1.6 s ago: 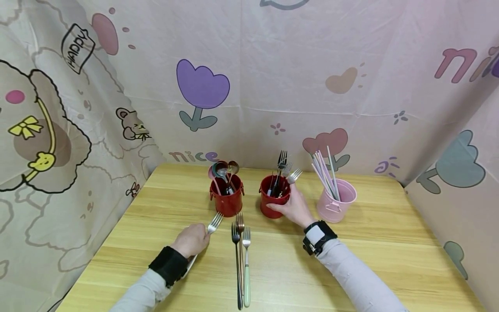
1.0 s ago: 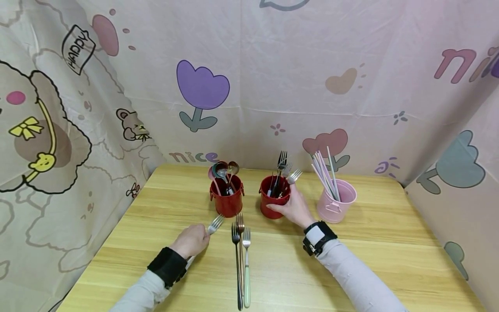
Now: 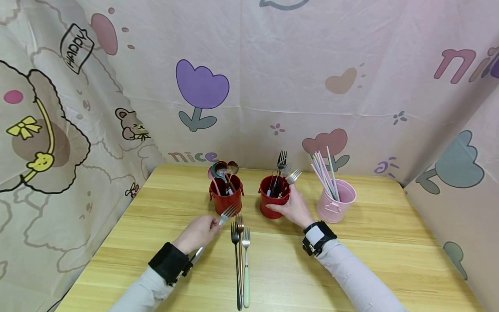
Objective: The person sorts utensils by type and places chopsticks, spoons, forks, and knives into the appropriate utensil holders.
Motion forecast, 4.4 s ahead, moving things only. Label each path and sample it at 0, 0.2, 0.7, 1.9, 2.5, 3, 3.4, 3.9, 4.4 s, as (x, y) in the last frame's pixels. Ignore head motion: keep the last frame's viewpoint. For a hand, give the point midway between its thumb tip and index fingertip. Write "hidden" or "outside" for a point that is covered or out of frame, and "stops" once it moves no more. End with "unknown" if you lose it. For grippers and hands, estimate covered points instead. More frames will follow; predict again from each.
silver fork with pale handle: (219, 224) (224, 218) (246, 186) (278, 169) hidden hidden hidden hidden hidden
left hand: (213, 231) (221, 222) (244, 189) (276, 168) (264, 176) (253, 186) (244, 198) (235, 212) (233, 234)

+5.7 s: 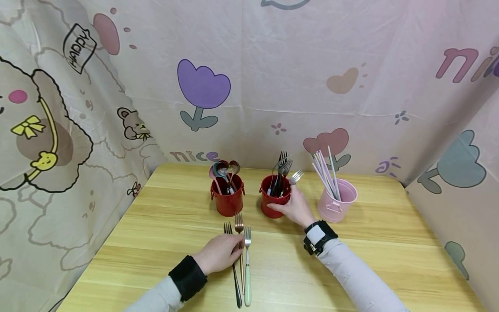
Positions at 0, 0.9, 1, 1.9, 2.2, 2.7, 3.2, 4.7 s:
black fork: (233, 263) (216, 259) (216, 259) (218, 257) (217, 257) (216, 253) (227, 231) (275, 165)
left hand: (238, 253) (219, 249) (218, 248) (212, 250) (212, 252) (217, 244) (226, 224) (275, 155)

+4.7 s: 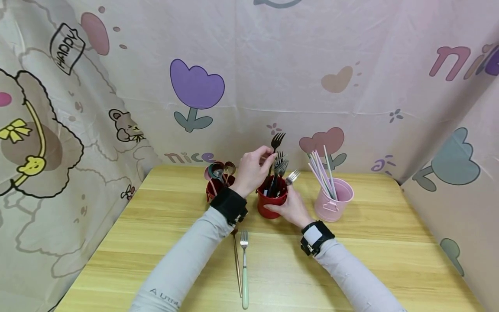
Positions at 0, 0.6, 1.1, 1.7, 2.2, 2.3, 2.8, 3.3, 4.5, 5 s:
black fork: (271, 166) (276, 178) (281, 181) stops
left hand: (271, 156) (270, 173) (259, 182) (243, 209) (233, 233) (233, 237) (234, 247) (235, 255) (232, 254) (232, 248)

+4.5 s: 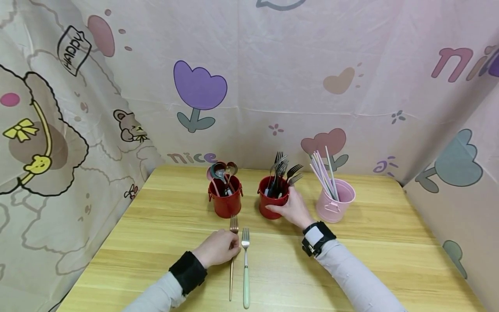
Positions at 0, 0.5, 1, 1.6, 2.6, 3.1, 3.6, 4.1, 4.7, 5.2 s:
copper fork: (232, 258) (234, 252) (236, 241) (242, 224) (277, 163) (278, 162) (281, 179) stops
left hand: (233, 254) (233, 248) (235, 235) (242, 220) (270, 163) (274, 158) (270, 171) (256, 182) (247, 204) (245, 228)

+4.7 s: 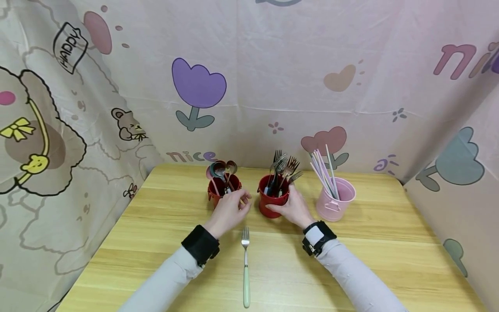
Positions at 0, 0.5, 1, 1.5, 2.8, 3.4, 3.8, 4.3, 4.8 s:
fork with mint green handle: (246, 267) (246, 267) (246, 267) (246, 267) (245, 267) (243, 266) (240, 259) (244, 229) (253, 188)
left hand: (246, 204) (245, 228) (247, 248) (248, 256) (246, 261) (241, 258) (242, 251) (242, 223) (251, 184)

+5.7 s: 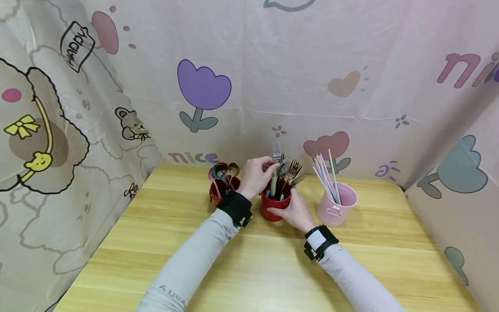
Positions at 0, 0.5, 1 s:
left hand: (274, 165) (275, 172) (269, 186)

